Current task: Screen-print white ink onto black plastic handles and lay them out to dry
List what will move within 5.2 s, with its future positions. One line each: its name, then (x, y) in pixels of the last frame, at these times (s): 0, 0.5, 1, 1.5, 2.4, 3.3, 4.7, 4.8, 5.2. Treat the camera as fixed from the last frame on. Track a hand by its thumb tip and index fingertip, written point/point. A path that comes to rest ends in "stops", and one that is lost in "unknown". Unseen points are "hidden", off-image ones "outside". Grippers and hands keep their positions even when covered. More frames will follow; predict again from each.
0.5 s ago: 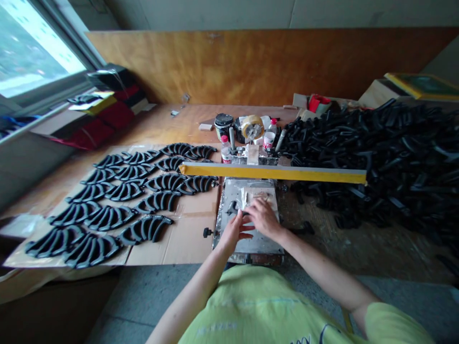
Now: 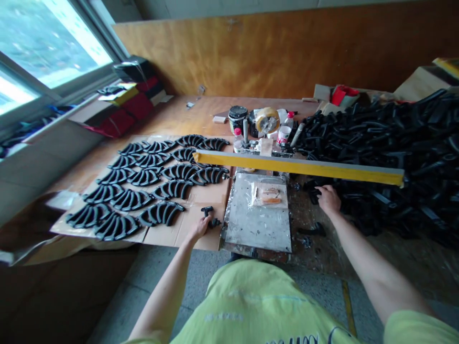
yellow-edged screen printing frame: (296, 167) (296, 167) (291, 165) (267, 210) (262, 211) (286, 167) (274, 195) (268, 209) (262, 210)
small wooden squeegee: (266, 147) (266, 147) (266, 147) (266, 147) (262, 191) (268, 152) (268, 152) (268, 152) (263, 174)
black plastic handle: (315, 194) (310, 191) (261, 193) hidden hidden (263, 192) (202, 215) (197, 217) (197, 217)
left hand: (213, 215)/(211, 224) (201, 208)/(204, 217) (212, 157)/(220, 162) (225, 195)/(231, 199) (233, 209)/(230, 200) (244, 187)/(250, 190) (213, 173)/(230, 176) (222, 191)/(231, 192) (234, 208)/(231, 200)
right hand: (319, 195)/(315, 189) (309, 186)/(311, 183) (265, 198)/(261, 192) (300, 175)/(298, 171) (268, 192)/(263, 194) (268, 200)/(267, 196) unknown

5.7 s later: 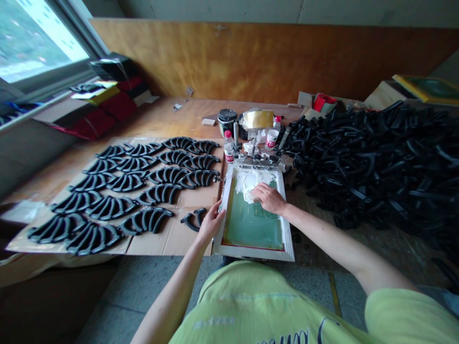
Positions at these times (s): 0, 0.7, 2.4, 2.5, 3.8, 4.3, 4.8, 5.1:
yellow-edged screen printing frame: (255, 211) (282, 160) (262, 204) (261, 207) (261, 208) (278, 165) stops
small wooden squeegee: (253, 194) (261, 159) stops
black plastic handle: hidden hidden hidden hidden hidden (253, 193) (176, 239) (180, 229)
left hand: (226, 210)/(223, 202) (209, 158)/(222, 157) (210, 184)/(222, 185) (213, 189)/(222, 190) (213, 189)/(222, 189) (242, 194)/(248, 199) (178, 236)/(188, 242) (184, 228)/(188, 242)
right hand: (259, 195)/(254, 196) (283, 178)/(284, 176) unknown

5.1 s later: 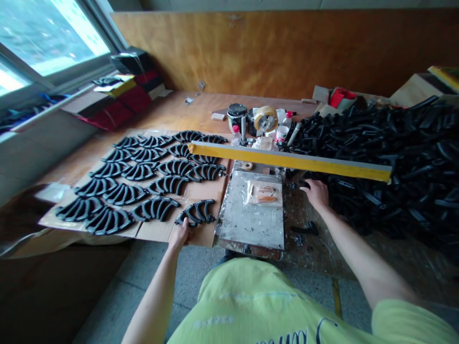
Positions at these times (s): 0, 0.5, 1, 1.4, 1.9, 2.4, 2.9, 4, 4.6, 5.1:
yellow-edged screen printing frame: (288, 161) (283, 160) (257, 208) (256, 208) (256, 210) (288, 159) (279, 161) stops
small wooden squeegee: (266, 143) (266, 143) (263, 163) (260, 193) (257, 176) (264, 145) stops
black plastic handle: (184, 220) (187, 206) (190, 192) stops
black plastic handle: (305, 184) (257, 191) hidden hidden hidden (262, 192) (220, 217) (183, 197) stops
black plastic handle: (306, 229) (306, 229) (306, 229) (306, 229) (306, 229) (306, 229) (306, 229) (306, 229) (308, 237) (265, 189)
left hand: (189, 219)/(192, 233) (211, 150)/(226, 157) (227, 204)/(224, 193) (228, 206)/(225, 197) (227, 203)/(224, 195) (212, 150)/(225, 155) (208, 210)/(215, 219) (189, 198)/(190, 203) (196, 204)/(195, 206) (214, 167)/(214, 167)
right hand: (301, 187)/(301, 184) (259, 196)/(255, 193) (273, 170)/(272, 157) (263, 193)/(259, 195) (257, 181)/(253, 173) (284, 180)/(284, 175) (217, 221)/(216, 216) (200, 199)/(206, 190) (309, 236)/(297, 226) (271, 194)/(265, 189)

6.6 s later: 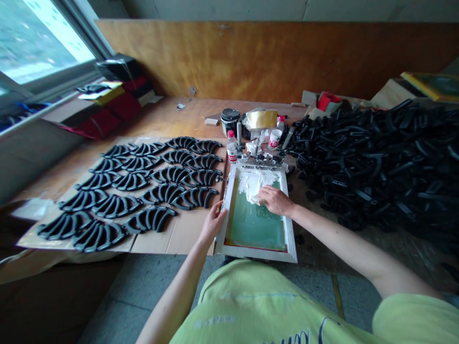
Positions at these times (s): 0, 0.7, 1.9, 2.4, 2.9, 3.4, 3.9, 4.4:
yellow-edged screen printing frame: (257, 211) (282, 170) (277, 166) (277, 166) (277, 166) (283, 166) (260, 212) (256, 210)
small wooden squeegee: (257, 196) (260, 150) (260, 150) (260, 150) (260, 150) (260, 150) (260, 150) (259, 193)
black plastic handle: hidden (261, 195) (206, 218) (204, 219) (201, 222) stops
black plastic handle: hidden hidden (363, 206) (327, 204) (265, 196) (258, 195) hidden hidden
left hand: (229, 209)/(224, 203) (215, 164)/(222, 163) (200, 224)/(200, 237) (199, 234)/(202, 225) (193, 220)/(195, 227) (202, 167)/(213, 168) (224, 203)/(225, 199) (228, 210)/(225, 203)
right hand: (260, 199)/(255, 200) (271, 194)/(271, 188) (355, 204)/(356, 206) (323, 206)/(327, 205) (269, 190)/(275, 190) (252, 206)/(249, 193) (282, 169)/(283, 157) (262, 196)/(258, 199)

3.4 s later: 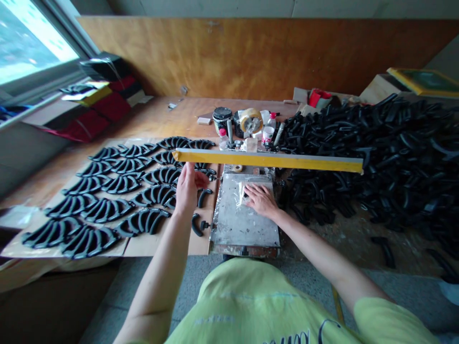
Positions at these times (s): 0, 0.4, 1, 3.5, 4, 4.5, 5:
yellow-edged screen printing frame: (268, 161) (251, 209) (249, 207) (261, 183) (250, 208) (250, 209) (256, 199)
small wooden squeegee: (252, 145) (252, 145) (251, 191) (250, 153) (246, 174) (246, 193) (251, 148)
black plastic handle: (251, 192) hidden hidden hidden (185, 228) stops
left hand: (191, 165)/(204, 166) (216, 201)/(218, 197) (221, 209)/(219, 202) (199, 166)/(214, 172) (222, 208)/(218, 201) (221, 209)/(219, 201) (207, 180)/(215, 180)
right hand: (245, 203)/(242, 191) (273, 165)/(274, 153) (255, 193)/(251, 196) (264, 194)/(258, 188) (251, 178)/(248, 177) (254, 193)/(249, 194) (279, 154)/(279, 146)

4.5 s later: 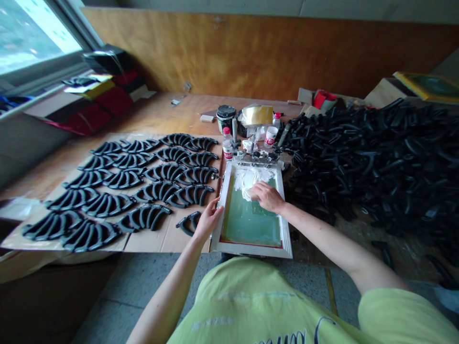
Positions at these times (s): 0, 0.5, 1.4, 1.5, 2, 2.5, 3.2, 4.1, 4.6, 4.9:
yellow-edged screen printing frame: (253, 208) (260, 199) (271, 157) (271, 157) (271, 157) (261, 196) (253, 208) (281, 156) (275, 160) (275, 160)
small wooden squeegee: (252, 193) (261, 148) (261, 148) (261, 148) (261, 148) (261, 148) (255, 193) (255, 143) stops
black plastic handle: hidden hidden (172, 237) (173, 240) (181, 231) stops
black plastic handle: hidden hidden (297, 193) (301, 196) (260, 191) hidden hidden (257, 192) (204, 218) (167, 243)
left hand: (223, 207)/(221, 200) (212, 178)/(220, 179) (175, 235)/(185, 241) (177, 237)/(184, 247) (195, 196)/(196, 205) (206, 178)/(220, 180) (223, 209)/(221, 202) (203, 154)/(220, 157) (201, 219)/(212, 224) (171, 241)/(182, 246)
right hand: (258, 193)/(252, 194) (283, 155)/(284, 147) (298, 197)/(294, 189) (302, 199)/(300, 194) (268, 194)/(261, 190) (288, 179)/(282, 184) (260, 195)/(256, 199) (271, 186)/(272, 181) (262, 205)/(257, 204) (304, 201)/(299, 197)

